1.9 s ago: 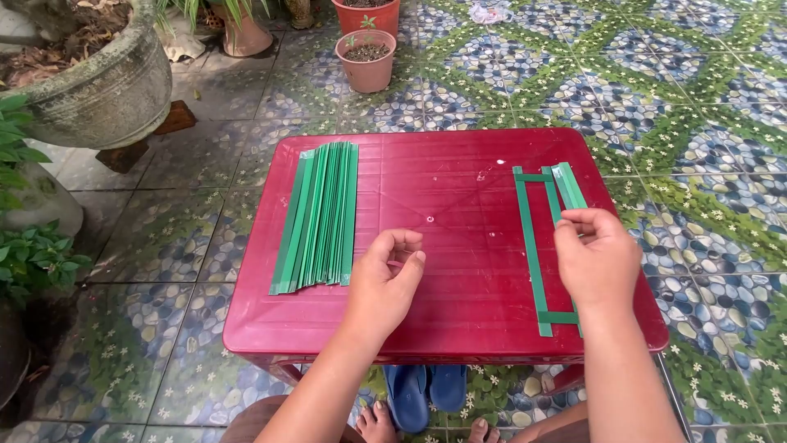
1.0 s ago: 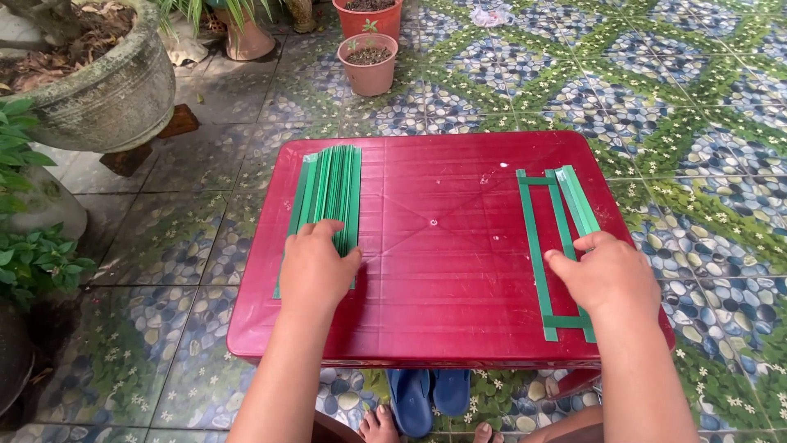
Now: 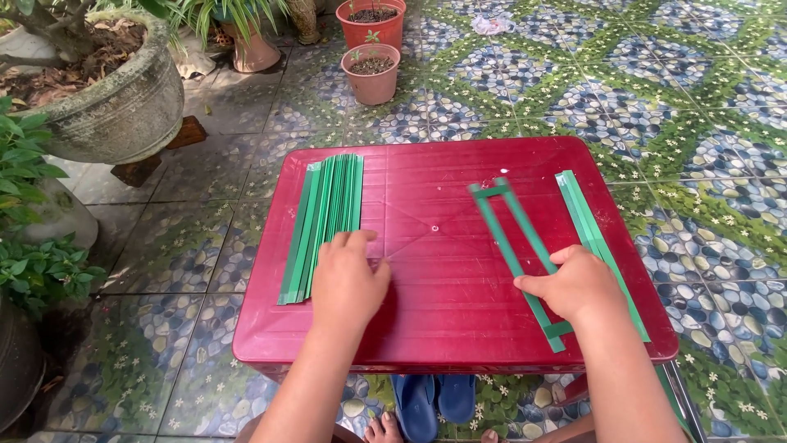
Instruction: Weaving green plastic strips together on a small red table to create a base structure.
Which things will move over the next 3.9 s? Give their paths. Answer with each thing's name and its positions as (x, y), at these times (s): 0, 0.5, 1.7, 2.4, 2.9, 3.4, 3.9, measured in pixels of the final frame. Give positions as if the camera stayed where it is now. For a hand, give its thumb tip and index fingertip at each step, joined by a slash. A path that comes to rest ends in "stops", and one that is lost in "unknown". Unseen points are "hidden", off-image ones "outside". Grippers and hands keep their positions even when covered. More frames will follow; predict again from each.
green strip rectangular frame: (525, 258) (511, 262) (434, 253) stops
green plastic strip: hidden hidden hidden (355, 222) (362, 223) (377, 229) (373, 233)
left hand: (381, 264)/(372, 240) (418, 277)/(412, 257) (425, 291)/(421, 255) (359, 268)/(341, 252) (342, 264)/(339, 249) (363, 285)/(354, 271) (366, 281)/(358, 272)
right hand: (519, 280)/(553, 261) (507, 288)/(545, 264) (451, 283)/(450, 262) (456, 287)/(452, 268) stops

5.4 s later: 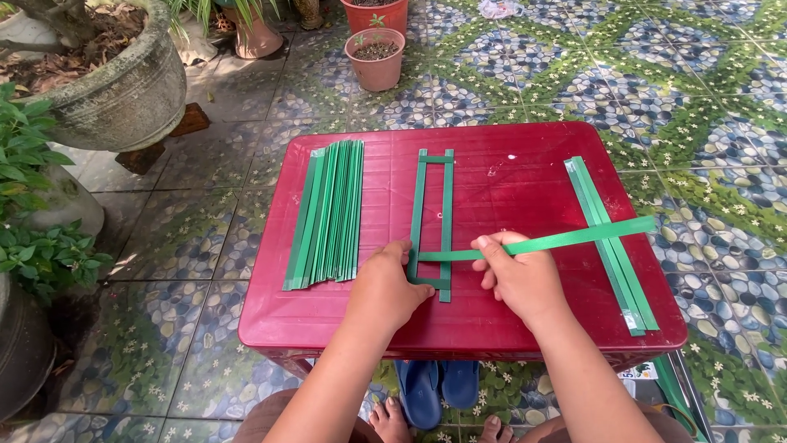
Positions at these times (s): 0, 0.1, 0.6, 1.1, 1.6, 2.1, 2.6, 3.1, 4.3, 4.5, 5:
green strip rectangular frame: (432, 221) (431, 221) (431, 222) (442, 220) (447, 225) stops
green plastic strip: (536, 244) (532, 246) (512, 241) (522, 259) (469, 275) (468, 277) stops
left hand: (426, 292)/(406, 246) (427, 292)/(407, 246) (431, 295)/(405, 243) (446, 290)/(417, 242) (416, 298)/(416, 258) (343, 216)/(361, 222) (358, 219)/(373, 233) (363, 224)/(361, 260) (425, 301)/(422, 271) stops
right hand: (482, 236)/(476, 250) (479, 240)/(471, 250) (523, 221)/(498, 231) (529, 259)/(538, 297) (493, 280)/(486, 270) (519, 253)/(515, 243) (575, 234)/(545, 234) (580, 238)/(550, 233) (549, 243)/(537, 237) (545, 249)/(532, 244) (540, 253)/(531, 252)

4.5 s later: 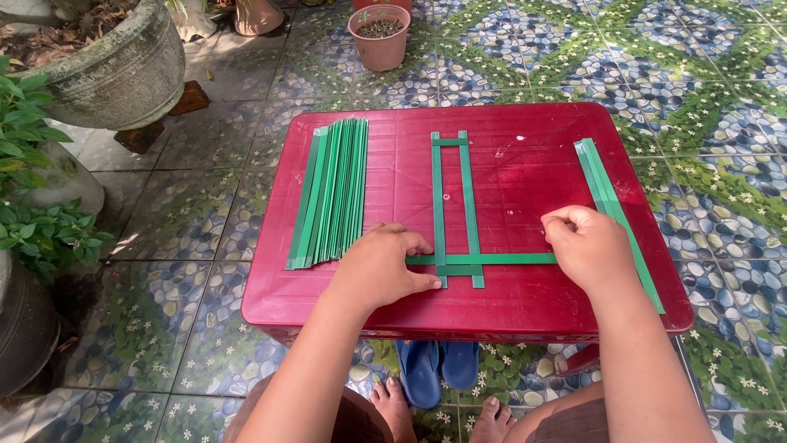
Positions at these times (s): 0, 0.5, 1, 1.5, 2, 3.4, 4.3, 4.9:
green plastic strip: hidden hidden hidden hidden hidden (342, 184) (377, 202) (359, 210)
left hand: (433, 283)/(429, 252) (433, 283)/(429, 255) (358, 239)/(340, 225) (355, 235)/(342, 224) (350, 233)/(345, 226) (333, 227)/(329, 219) (292, 176)/(293, 168) (287, 181)/(290, 169)
right hand: (554, 230)/(541, 226) (549, 235)/(539, 234) (555, 227)/(548, 220) (554, 226)/(546, 221) (553, 228)/(545, 223) (553, 229)/(545, 223) (513, 241)/(511, 231) (470, 285)/(489, 290)

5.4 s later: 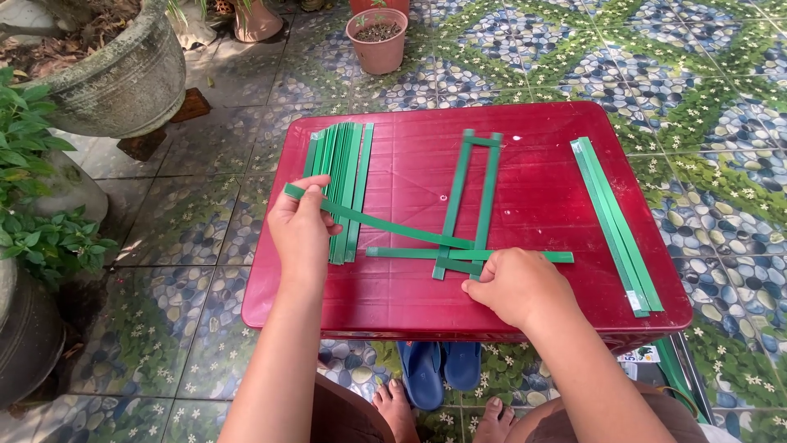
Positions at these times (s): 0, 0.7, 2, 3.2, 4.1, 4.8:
green strip rectangular frame: (471, 203) (500, 207) (467, 206) (450, 205) (452, 205) (457, 204)
green plastic strip: (470, 255) (484, 258) (481, 256) (490, 256) (496, 256) (486, 256)
green plastic strip: (379, 224) (392, 222) (411, 224) (448, 248) (454, 249) (458, 247)
left hand: (314, 190)/(324, 179) (325, 192)/(334, 182) (406, 235)/(403, 225) (413, 255)/(422, 245) (422, 250)/(426, 246) (389, 243)/(398, 232)
right hand: (468, 285)/(482, 293) (465, 272)/(481, 238) (467, 279)/(472, 233) (466, 274)/(474, 238) (460, 274)/(465, 265) (456, 276)/(454, 267)

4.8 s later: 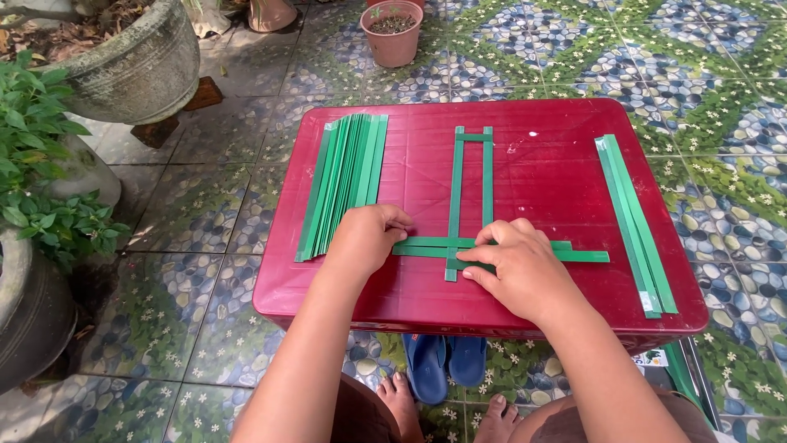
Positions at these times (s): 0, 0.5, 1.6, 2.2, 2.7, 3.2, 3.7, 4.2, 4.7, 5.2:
green plastic strip: (498, 253) (482, 252) (473, 249) (476, 254) stops
green plastic strip: hidden hidden hidden hidden hidden hidden hidden (348, 186) (350, 177) (402, 179)
left hand: (401, 237)/(410, 226) (390, 205)/(403, 208) (434, 272)/(433, 235) (458, 280)/(444, 236) (451, 283)/(445, 237) (452, 283)/(444, 238) (360, 222)/(346, 212) (347, 224)/(340, 212) (331, 202)/(332, 203) (358, 195)/(354, 192)
right hand: (468, 272)/(466, 263) (464, 270)/(462, 260) (471, 268)/(476, 236) (493, 266)/(489, 238) (490, 269)/(484, 244) (490, 270)/(486, 241) (541, 217)/(535, 200) (535, 221)/(528, 206) (525, 228)/(520, 213) (414, 299)/(442, 243)

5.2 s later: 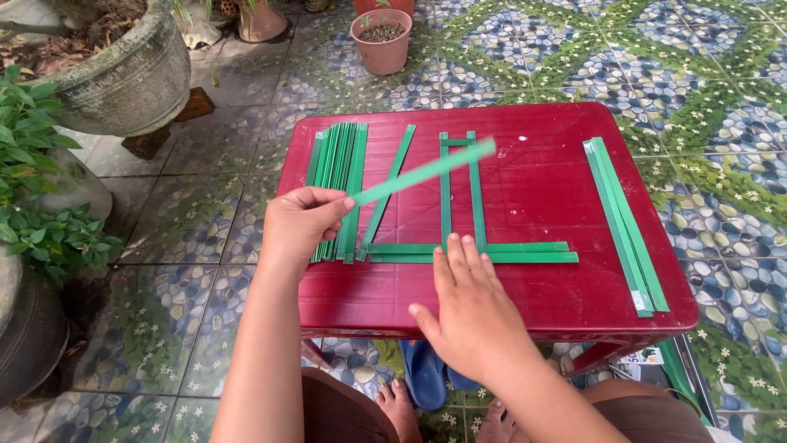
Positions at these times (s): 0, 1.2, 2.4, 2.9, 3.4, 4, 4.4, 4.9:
green plastic strip: (393, 185) (462, 227) (468, 238) stops
green plastic strip: (387, 191) (387, 191) (387, 191) (387, 191) (381, 190) (517, 202) (585, 199) (555, 215)
left hand: (351, 202)/(347, 198) (415, 230)/(407, 215) (412, 230)/(426, 230) (412, 234)/(418, 225) (362, 231)/(352, 218) (423, 233)/(428, 225) (457, 288)/(434, 208) (456, 285)/(441, 220)
right hand: (408, 303)/(435, 247) (407, 314)/(433, 260) (410, 310)/(434, 259) (496, 261)/(491, 219) (505, 242)/(500, 221) (514, 215)/(513, 211) (600, 186)/(599, 203) (561, 211)/(556, 221)

